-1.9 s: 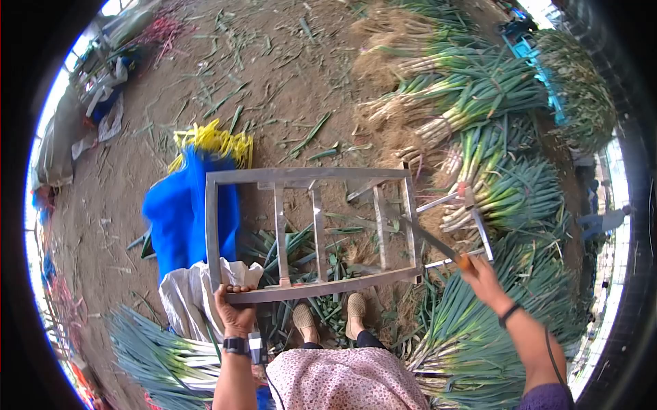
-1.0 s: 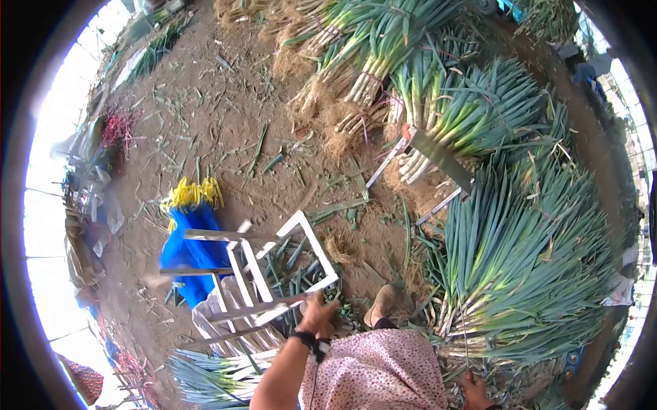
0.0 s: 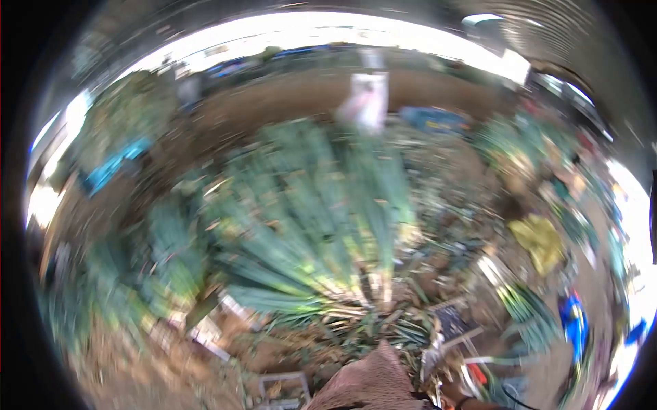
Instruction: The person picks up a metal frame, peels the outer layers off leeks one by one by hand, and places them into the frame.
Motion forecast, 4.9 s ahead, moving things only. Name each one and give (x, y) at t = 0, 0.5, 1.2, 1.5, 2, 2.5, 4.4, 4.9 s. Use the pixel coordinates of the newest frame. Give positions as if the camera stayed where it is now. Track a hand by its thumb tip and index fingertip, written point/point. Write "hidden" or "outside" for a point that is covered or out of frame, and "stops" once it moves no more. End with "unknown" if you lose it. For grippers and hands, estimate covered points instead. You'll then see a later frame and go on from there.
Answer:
orange-handled knife: (421, 360) (451, 370) hidden hidden hidden hidden (465, 348) (465, 348)
left hand: (288, 402)/(289, 401) (370, 326)/(365, 328) (397, 306)/(388, 312) (385, 299)/(377, 307) (373, 292)/(368, 300) (394, 295)/(389, 297) unknown
right hand: (442, 382)/(441, 386) (468, 337)/(466, 344) (469, 346)/(465, 343) (453, 323)/(451, 327) (463, 312)/(459, 315) (467, 272)/(468, 274) unknown

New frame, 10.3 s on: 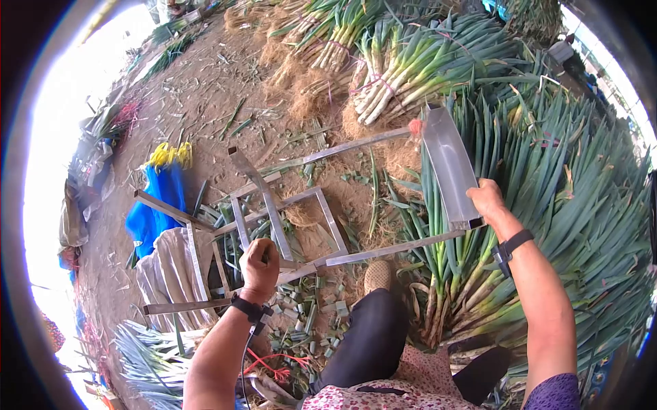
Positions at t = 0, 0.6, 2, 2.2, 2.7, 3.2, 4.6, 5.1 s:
metal rack frame with upright posts: (257, 244) (257, 243) (252, 235) (249, 236) (255, 239) (252, 239) (290, 243) (290, 243)
metal end plate with two rails: (450, 169) (430, 165) (411, 156) (405, 158) (384, 177) (363, 180) (363, 196) (363, 196)
left hand: (271, 248)/(272, 247) (271, 248)/(271, 246) (271, 248)/(271, 245) (254, 252)/(245, 240) (260, 287)/(262, 287) (259, 288)/(260, 286) (274, 287)/(278, 284) (593, 257)/(587, 209)
right hand: (470, 192)/(470, 190) (456, 182)/(455, 178) (430, 166)/(429, 162) (424, 168)/(424, 163) (405, 188)/(406, 179) (382, 193)/(385, 183) (471, 353)/(471, 347) outside

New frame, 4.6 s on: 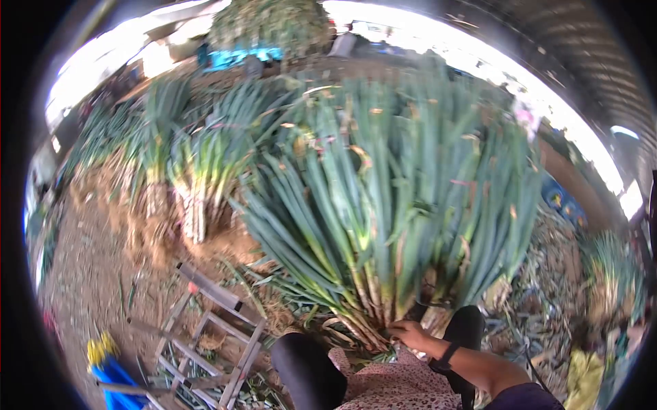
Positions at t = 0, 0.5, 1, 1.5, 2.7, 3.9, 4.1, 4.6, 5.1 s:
orange-handled knife: hidden hidden hidden hidden outside outside outside (553, 351) (479, 303)
left hand: (227, 397)/(230, 394) (199, 257)/(213, 228) (435, 260)/(429, 261) (394, 276)/(387, 269) (428, 345)/(421, 342) (526, 396)/outside (529, 408)/outside (533, 394)/(536, 378) (413, 309)/(412, 308)
right hand: (389, 332)/(387, 328) (495, 363)/(490, 357) (514, 393)/(514, 390) (510, 395)/(512, 392) outside outside outside (531, 382)/(526, 374) (478, 304)/(473, 311)

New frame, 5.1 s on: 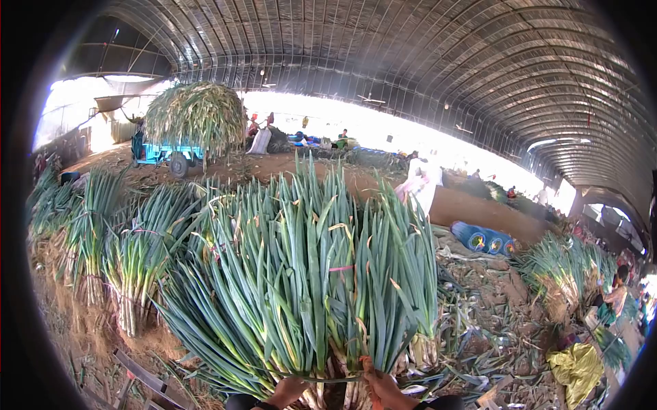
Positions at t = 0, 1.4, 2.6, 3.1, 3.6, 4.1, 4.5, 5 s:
pink tie string: (341, 269) (341, 269) (341, 269) (328, 224) (356, 317) (374, 371) (426, 395) (382, 408)
left hand: (311, 386)/(312, 386) (328, 393)/(326, 393) (309, 340)/(312, 342) (309, 342)/(313, 345) (338, 364)/(346, 370) (399, 404)/(400, 406) outside (380, 396)/(395, 398)

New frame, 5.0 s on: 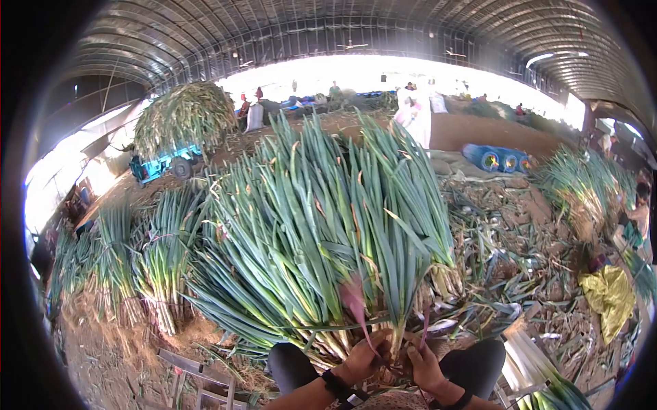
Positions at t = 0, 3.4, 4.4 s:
left hand: (378, 336)/(396, 336) (278, 360)/(269, 360) (328, 294)/(329, 301)
right hand: (413, 346)/(404, 338) (489, 356)/(488, 355) (393, 324)/(391, 326)

